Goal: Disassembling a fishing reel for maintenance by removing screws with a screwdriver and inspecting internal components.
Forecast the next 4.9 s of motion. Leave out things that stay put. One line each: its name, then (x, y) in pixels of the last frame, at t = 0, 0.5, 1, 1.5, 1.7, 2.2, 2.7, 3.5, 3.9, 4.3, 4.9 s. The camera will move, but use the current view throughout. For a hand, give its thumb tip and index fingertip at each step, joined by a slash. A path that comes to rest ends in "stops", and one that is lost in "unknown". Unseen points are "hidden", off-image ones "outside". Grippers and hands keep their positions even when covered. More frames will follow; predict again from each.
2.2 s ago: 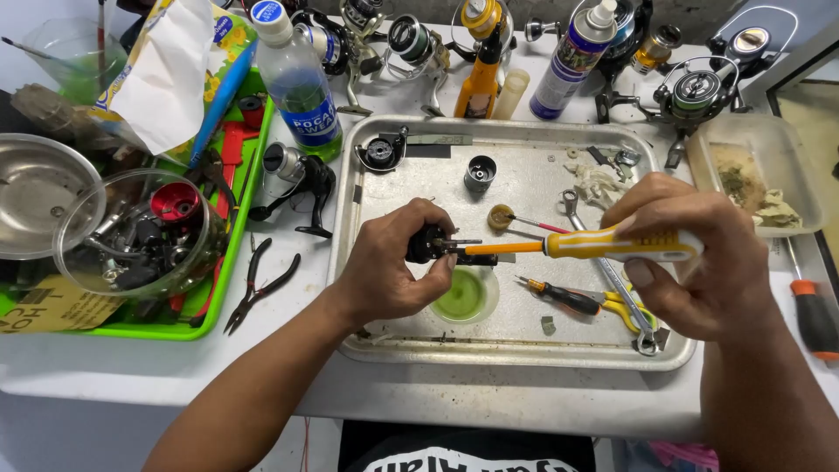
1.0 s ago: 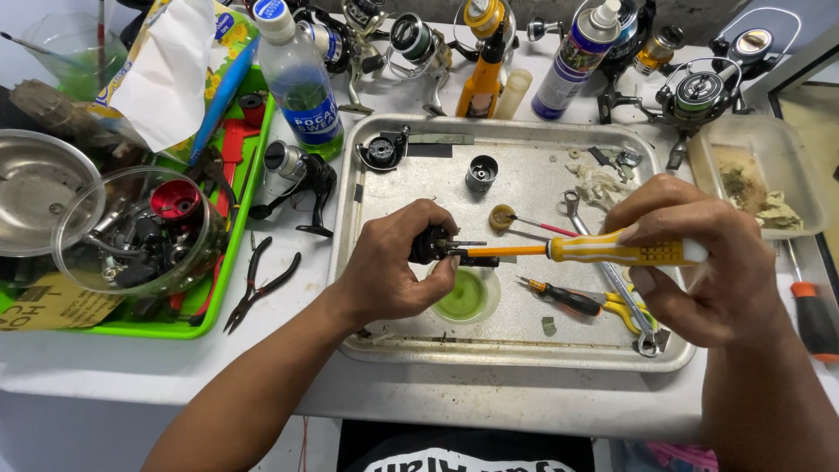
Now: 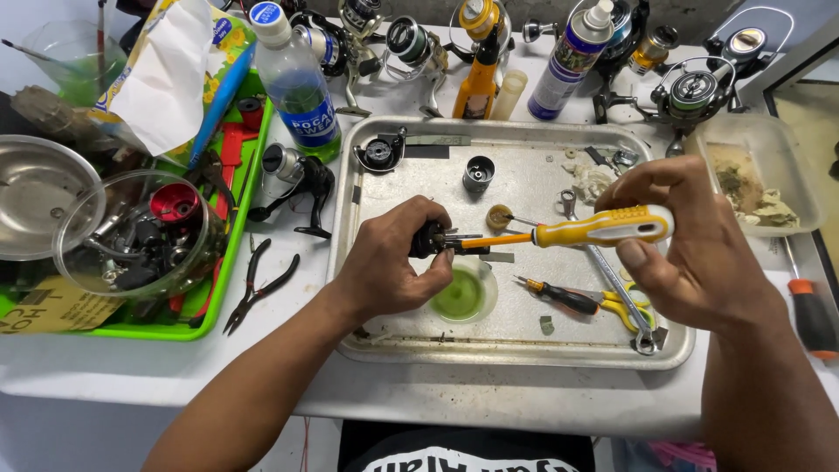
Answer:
black fishing reel body: (429, 240) (430, 238) (427, 236) (429, 239) (430, 238) (424, 229) (408, 214) (420, 224) (420, 221) (423, 222) (444, 251)
yellow and white screwdriver: (569, 233) (572, 234) (559, 232) (558, 231) (559, 229) (568, 229) (574, 141) (530, 165) stops
small black and orange screwdriver: (561, 295) (561, 295) (561, 295) (561, 295) (561, 295) (561, 295) (561, 295) (561, 295) (549, 293) (550, 289) (585, 219)
left hand: (446, 254)/(446, 234) (448, 252)/(448, 228) (446, 252)/(444, 225) (447, 249)/(446, 226) (448, 250)/(446, 225) (444, 239)/(438, 218) (430, 220)/(419, 201) (445, 232)/(436, 215) (445, 231)/(437, 205) (450, 232)/(442, 208) (473, 268)/(467, 236)
right hand: (622, 237)/(632, 191) (632, 237)/(648, 205) (630, 227)/(626, 214) (629, 235)/(641, 238) (628, 230)/(633, 201) (626, 226)/(614, 223) (597, 154)/(612, 139) (567, 178)/(584, 182) (558, 307)/(575, 291) (558, 307)/(576, 291) (582, 239)/(583, 207)

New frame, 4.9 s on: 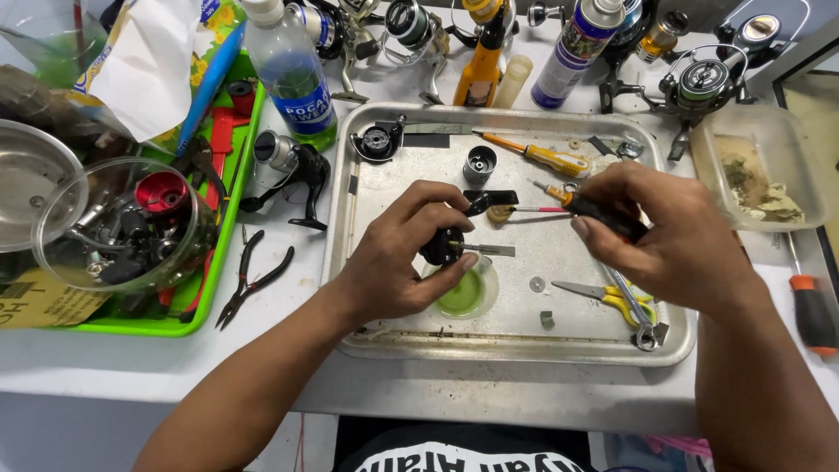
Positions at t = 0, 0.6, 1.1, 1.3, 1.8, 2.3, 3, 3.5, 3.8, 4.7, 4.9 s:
black fishing reel body: (444, 244) (453, 272) (453, 274) (453, 274) (449, 275) (447, 268) (441, 256) stops
small black and orange screwdriver: (594, 211) (548, 271) (545, 271) (544, 271) (518, 274) (546, 269) (528, 284) (526, 283) (526, 284) (518, 280) (514, 280)
left hand: (475, 261)/(468, 228) (480, 278)/(480, 256) (480, 281)/(479, 255) (480, 281)/(479, 258) (467, 287)/(467, 261) (469, 280)/(466, 253) (462, 271)/(459, 245) stops
right hand: (587, 232)/(588, 198) (531, 279)/(528, 249) (531, 281)/(527, 250) (531, 279)/(525, 249) (523, 294)/(514, 258) (538, 287)/(530, 250) (528, 295)/(519, 271) (526, 294)/(520, 271) (528, 295)/(520, 272) (525, 297)/(517, 268) (518, 297)/(512, 273)

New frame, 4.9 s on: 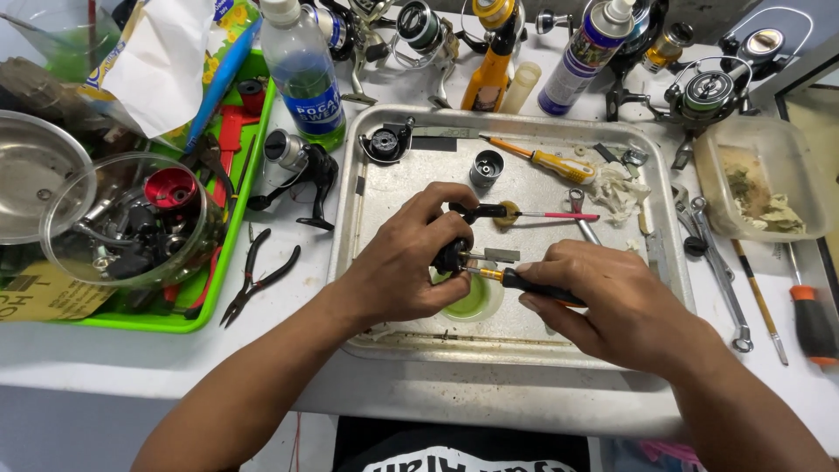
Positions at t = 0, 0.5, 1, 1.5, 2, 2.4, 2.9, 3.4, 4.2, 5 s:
black fishing reel body: (451, 256) (450, 250) (451, 256) (453, 262) (452, 262) (453, 261) (415, 199) (432, 210) (402, 179) (375, 165)
small black and orange screwdriver: (528, 282) (570, 286) (583, 277) (570, 277) (561, 277) (563, 275) (619, 226) (584, 246) (560, 250) (560, 250)
small clear cup of green liquid: (471, 296) (471, 296) (471, 296) (471, 296) (471, 296) (471, 296) (471, 296) (471, 296) (471, 296) (464, 281)
left hand: (468, 276)/(464, 246) (475, 266)/(471, 242) (478, 272)/(478, 253) (479, 280)/(481, 261) (469, 277)/(475, 257) (469, 274)/(471, 254) (443, 206)/(442, 190) (406, 177)/(442, 188) (407, 176)/(407, 161) (383, 158)/(379, 138)
right hand: (526, 300)/(521, 276) (545, 296)/(540, 270) (542, 283)/(542, 264) (540, 286)/(536, 265) (520, 294)/(522, 271) (515, 293)/(524, 268) (572, 240)/(558, 207) (569, 257)/(572, 247) (558, 203)/(583, 242) (475, 343)/(439, 268)

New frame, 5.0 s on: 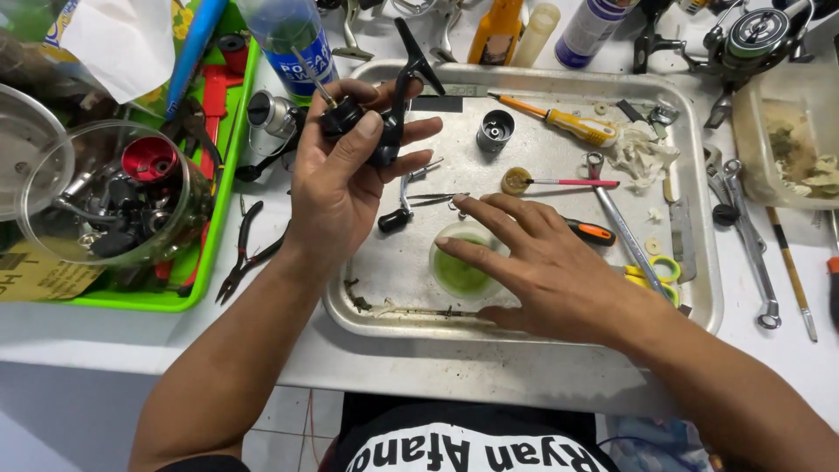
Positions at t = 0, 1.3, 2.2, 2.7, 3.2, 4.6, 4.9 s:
black fishing reel body: (367, 128) (380, 142) (437, 183) (469, 217) (479, 235) (493, 250) (490, 251)
left hand: (375, 120)/(370, 97) (381, 139)/(388, 106) (417, 197)/(457, 146) (447, 265)/(495, 185) (463, 287)/(508, 202) (476, 303)/(530, 231) (492, 290)/(515, 253)
right hand: (481, 319)/(442, 241) (457, 313)/(472, 311) (524, 273)/(489, 270) (534, 242)/(540, 221) (516, 242)/(523, 242) (516, 267)/(581, 242) (518, 278)/(593, 210)

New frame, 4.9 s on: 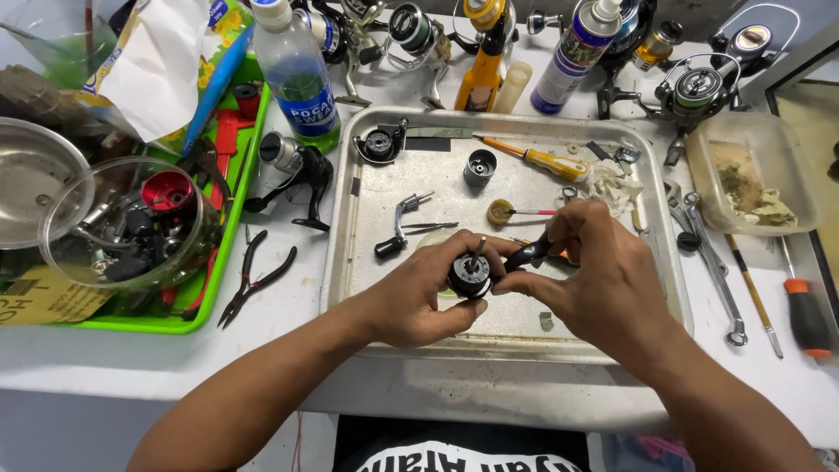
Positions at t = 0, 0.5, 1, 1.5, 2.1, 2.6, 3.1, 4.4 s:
black fishing reel body: (476, 271) (458, 239) (429, 212) (431, 216) (431, 216) (434, 217) (435, 220) (475, 275)
left hand: (478, 306)/(498, 272) (464, 265)/(472, 227) (428, 249)/(441, 193) (428, 256)/(443, 194) (428, 257)/(444, 195) (427, 259)/(446, 196) (442, 250)/(449, 200) (503, 310)/(500, 265)
right hand: (502, 296)/(564, 234) (501, 265)/(557, 199) (448, 326)/(465, 330) (427, 335)/(455, 338) (450, 325)/(455, 330) (466, 317)/(492, 327) (476, 318)/(475, 323) (551, 310)/(548, 318)

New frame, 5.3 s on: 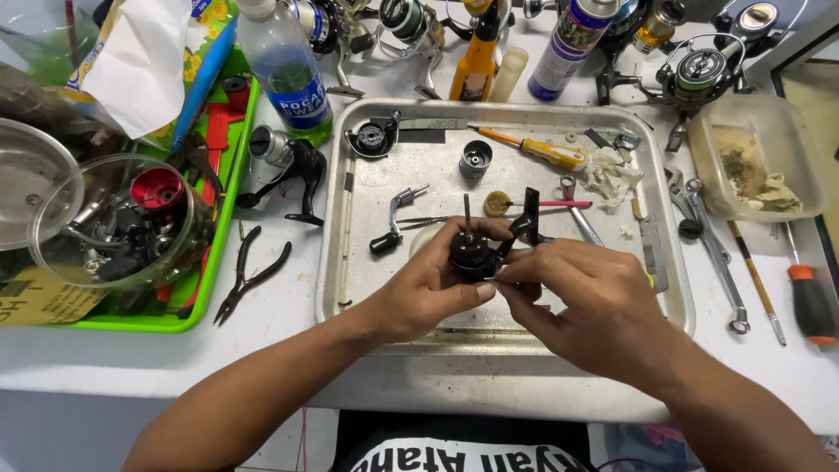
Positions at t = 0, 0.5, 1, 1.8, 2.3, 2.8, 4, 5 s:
black fishing reel body: (477, 256) (476, 255) (477, 258) (446, 232) (448, 229) (450, 230) (435, 219) (397, 186)
small clear cup of green liquid: (429, 244) (429, 244) (429, 244) (429, 244) (429, 244) (429, 244) (429, 244) (447, 246)
left hand: (493, 291)/(505, 235) (504, 294)/(504, 244) (506, 297)/(501, 251) (491, 268)/(474, 218) (479, 253)/(467, 207) (455, 249)/(459, 208) (427, 218)/(441, 198) (388, 195)/(401, 165)
right hand: (498, 284)/(508, 281) (496, 272)/(507, 277) (500, 276)/(510, 280) (492, 291)/(472, 243) (492, 294)/(454, 239) (535, 268)/(513, 219) (470, 327)/(473, 321) (451, 295)/(414, 264)

